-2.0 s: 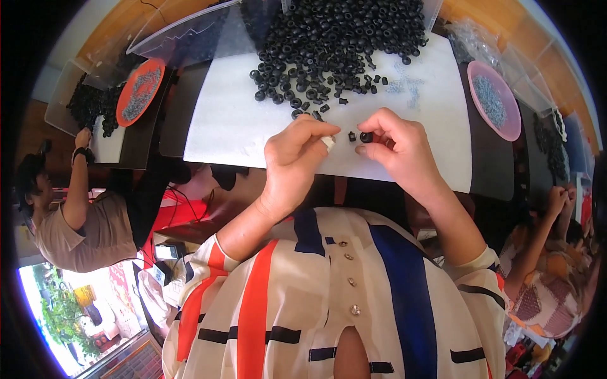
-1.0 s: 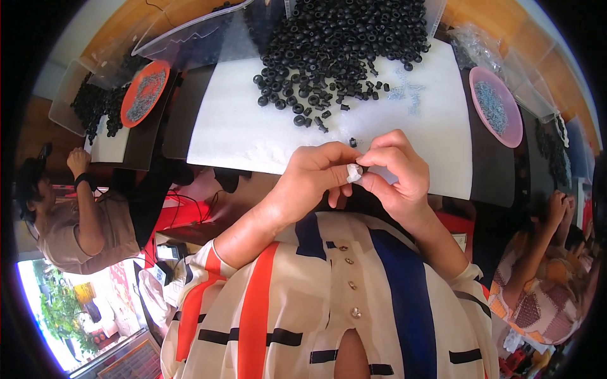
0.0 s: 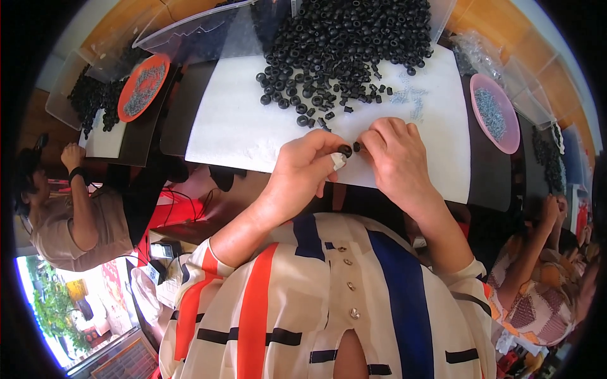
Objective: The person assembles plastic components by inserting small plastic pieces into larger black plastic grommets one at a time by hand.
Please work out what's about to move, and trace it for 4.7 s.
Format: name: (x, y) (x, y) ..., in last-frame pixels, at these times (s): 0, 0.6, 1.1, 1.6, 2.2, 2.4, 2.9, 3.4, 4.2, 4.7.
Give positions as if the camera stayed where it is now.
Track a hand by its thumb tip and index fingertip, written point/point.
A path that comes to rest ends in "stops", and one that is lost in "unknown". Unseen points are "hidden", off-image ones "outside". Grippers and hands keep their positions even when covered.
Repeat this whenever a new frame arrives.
black plastic grommet: (344, 152) (350, 146) (349, 145) (345, 144) (345, 142) (345, 142) (344, 146) (339, 140) stops
small black plastic insert: (357, 147) (357, 147) (357, 147) (357, 147) (357, 147) (357, 147) (357, 147) (357, 147) (345, 128) (345, 134)
left hand: (336, 156)/(345, 148) (344, 151)/(350, 143) (343, 151)/(349, 143) (340, 147)/(345, 141) (341, 145)/(343, 141) (340, 145)/(343, 140) (342, 151)/(343, 148) (333, 143)/(336, 138) stops
right hand: (373, 149)/(368, 141) (370, 148)/(369, 142) (376, 142)/(375, 140) (355, 144)/(357, 134) (375, 145)/(375, 141) (365, 149)/(364, 140) (360, 157)/(361, 146) (363, 151)/(361, 141) (352, 126)/(349, 123) (353, 135)/(350, 128)

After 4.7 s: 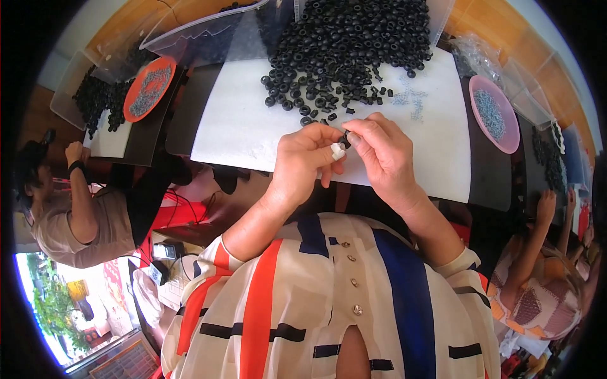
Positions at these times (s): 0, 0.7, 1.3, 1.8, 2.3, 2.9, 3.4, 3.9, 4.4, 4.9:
black plastic grommet: (344, 142) (345, 144) (345, 143) (344, 145) (343, 144) (354, 143) (359, 150) (357, 155) (364, 147) (345, 162)
small black plastic insert: (347, 135) (349, 138) (349, 138) (348, 139) (348, 140) (358, 139) (361, 140) (364, 141) (367, 142) hidden
left hand: (339, 144)/(341, 140) (340, 148)/(342, 142) (340, 148)/(343, 141) (339, 147)/(342, 141) (338, 145)/(340, 141) (346, 145)/(350, 140) (356, 150)/(360, 151) (357, 155)/(358, 157) (358, 151)/(360, 153) (317, 165)/(338, 155)
right hand: (355, 136)/(352, 129) (359, 148)/(361, 143) (354, 150)/(357, 142) (357, 149)/(356, 140) (357, 149)/(352, 136) (354, 144)/(361, 136) (357, 148)/(368, 145) (352, 155)/(367, 153) (355, 152)/(375, 147) (339, 169)/(351, 156)

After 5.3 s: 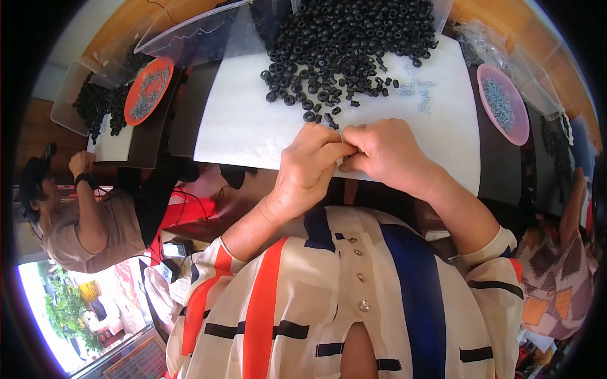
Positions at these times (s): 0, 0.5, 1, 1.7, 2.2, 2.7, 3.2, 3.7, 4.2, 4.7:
left hand: (331, 157)/(348, 150) (324, 154)/(346, 140) (324, 151)/(344, 139) (336, 145)/(345, 136) (335, 148)/(344, 138) (336, 146)/(341, 145) (336, 151)/(338, 148) (334, 146)/(340, 142) (341, 151)/(343, 147) (350, 151)/(342, 147)
right hand: (345, 164)/(355, 151) (348, 161)/(357, 144) (342, 160)/(355, 143) (359, 146)/(358, 146) (359, 140)/(360, 141) (358, 136)/(357, 141) (353, 147)/(359, 144) (352, 143)/(365, 142) (357, 151)/(366, 150) (358, 150)/(372, 150)

